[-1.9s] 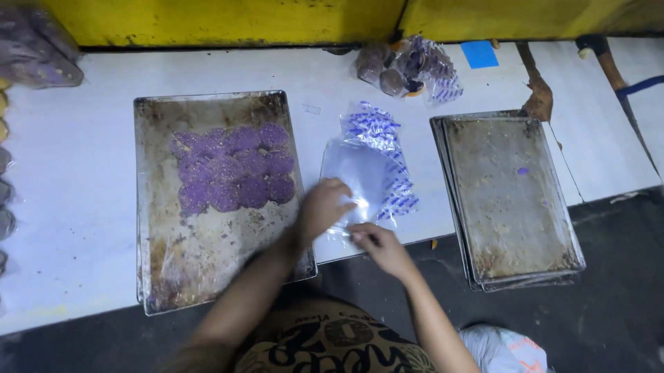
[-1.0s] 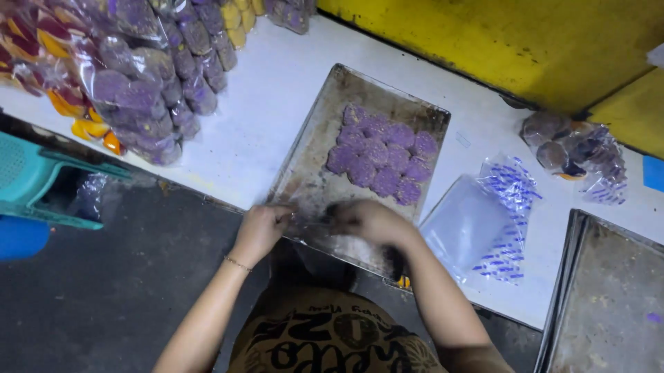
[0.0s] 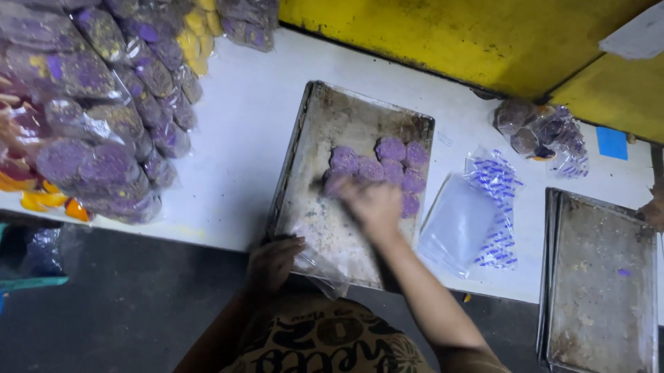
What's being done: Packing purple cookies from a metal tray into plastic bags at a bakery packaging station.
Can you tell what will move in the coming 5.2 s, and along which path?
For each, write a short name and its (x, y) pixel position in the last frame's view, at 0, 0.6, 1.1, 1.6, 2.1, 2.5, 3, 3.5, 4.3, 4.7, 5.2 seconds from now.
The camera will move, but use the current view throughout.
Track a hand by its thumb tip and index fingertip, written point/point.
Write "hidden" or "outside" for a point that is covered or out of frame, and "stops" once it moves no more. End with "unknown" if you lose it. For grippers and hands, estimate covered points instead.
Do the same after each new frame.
clear plastic bag: (320, 267) (347, 280) (387, 298) (375, 213) (378, 281) (348, 304) (341, 273) (335, 250) (320, 233) (322, 231) (300, 164)
purple cookie: (340, 190) (330, 240) (330, 240) (330, 240) (330, 240) (330, 240) (335, 261) (327, 251) (314, 235) hidden hidden
purple cookie: (362, 184) (364, 229) (368, 228) (368, 228) (368, 228) (357, 226) (336, 248) (331, 243) (324, 234) hidden hidden
pair of purple cookies: (403, 151) (403, 151) (392, 157) (385, 169) (385, 174) (368, 222) (343, 246) (339, 244) (333, 241) hidden hidden
left hand: (293, 253)/(305, 249) (331, 266)/(331, 261) (388, 298)/(397, 298) (371, 192)/(375, 198) (356, 269)/(359, 272) (310, 318)/(326, 304) (318, 277)/(322, 260) (335, 238)/(347, 217) (300, 234)/(324, 204) (315, 240)/(334, 206) (289, 161)/(304, 157)
right hand: (349, 190)/(357, 168) (363, 217)/(363, 203) (384, 173)/(399, 154) (388, 194)/(401, 175) (381, 185)/(391, 163) (367, 240)/(369, 208) (349, 273)/(332, 243) (334, 238)/(333, 247) (353, 174)/(361, 145) (320, 239)/(312, 233) (310, 172)/(298, 159)

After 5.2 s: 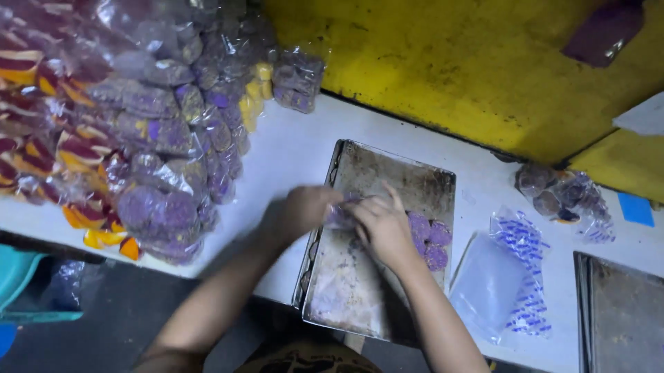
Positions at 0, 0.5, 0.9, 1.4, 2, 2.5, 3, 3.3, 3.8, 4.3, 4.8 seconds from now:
clear plastic bag: (342, 212) (289, 79) (279, 107) stops
clear plastic bag: hidden hidden (482, 277) (493, 301) (380, 309) (393, 303) (334, 267) (325, 290) (335, 270) (397, 212) (393, 203)
purple cookie: (397, 220) (397, 220) (397, 220) (397, 220) (399, 218) (409, 229) (383, 276) (367, 306) (362, 302) (350, 302) (350, 302)
purple cookie: (417, 225) (417, 225) (417, 225) (417, 225) (417, 224) (417, 236) (396, 278) (382, 304) (387, 303) stops
left hand: (335, 210)/(348, 207) (290, 90)/(274, 61) (481, 315)/(482, 296) (497, 264)/(495, 263) (380, 306)/(401, 301) (394, 278)/(402, 272) (374, 298)/(367, 265) (359, 318)/(364, 306) (354, 317)/(363, 292) (407, 266)/(419, 233) (400, 262)/(406, 223)
right hand: (354, 222)/(345, 209) (399, 306)/(394, 299) (469, 340)/(461, 335) (501, 268)/(495, 263) (400, 201)/(408, 207) (405, 243)/(409, 223) (366, 305)/(360, 289) (379, 295)/(378, 285) (390, 311)/(383, 287) (426, 251)/(442, 234) (435, 270)/(452, 249)

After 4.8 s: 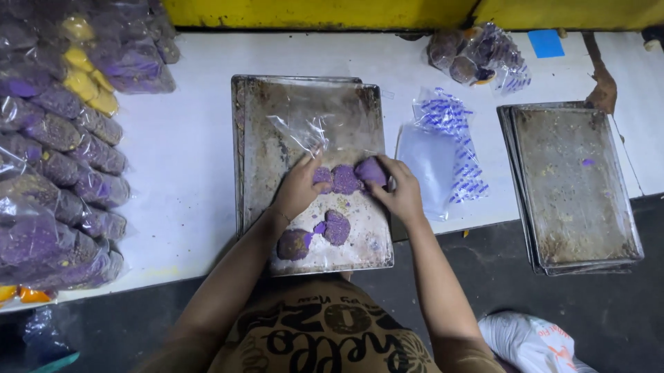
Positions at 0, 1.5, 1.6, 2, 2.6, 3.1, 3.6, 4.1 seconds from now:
clear plastic bag: (303, 133) (254, 213) (259, 209) (265, 242) (262, 235) (255, 232) (251, 224) (221, 143)
purple cookie: (294, 245) (305, 186) (305, 174) (283, 200) (257, 233) (245, 231) (228, 182) (214, 143)
purple cookie: (335, 227) (335, 227) (335, 227) (335, 227) (335, 227) (311, 204) (272, 173) (235, 144)
stack of purple cookies: (367, 174) (329, 162) (340, 152) (306, 190) (266, 235) (261, 234) (240, 184) (224, 144)
purple cookie: (323, 179) (323, 179) (323, 179) (323, 179) (310, 176) (307, 192) (270, 164) (236, 138)
left hand: (332, 189)/(325, 148) (217, 224)/(233, 197) (223, 228)/(240, 197) (265, 222)/(277, 195) (240, 251)/(269, 209) (229, 235)/(256, 197) (233, 225)/(259, 189) (209, 146)/(213, 130)
right hand: (369, 183)/(378, 156) (302, 199)/(309, 151) (305, 188)/(338, 133) (284, 224)/(286, 229) (303, 189)/(312, 166) (309, 214)/(300, 181) (250, 225)/(253, 228) (276, 248)/(281, 227)

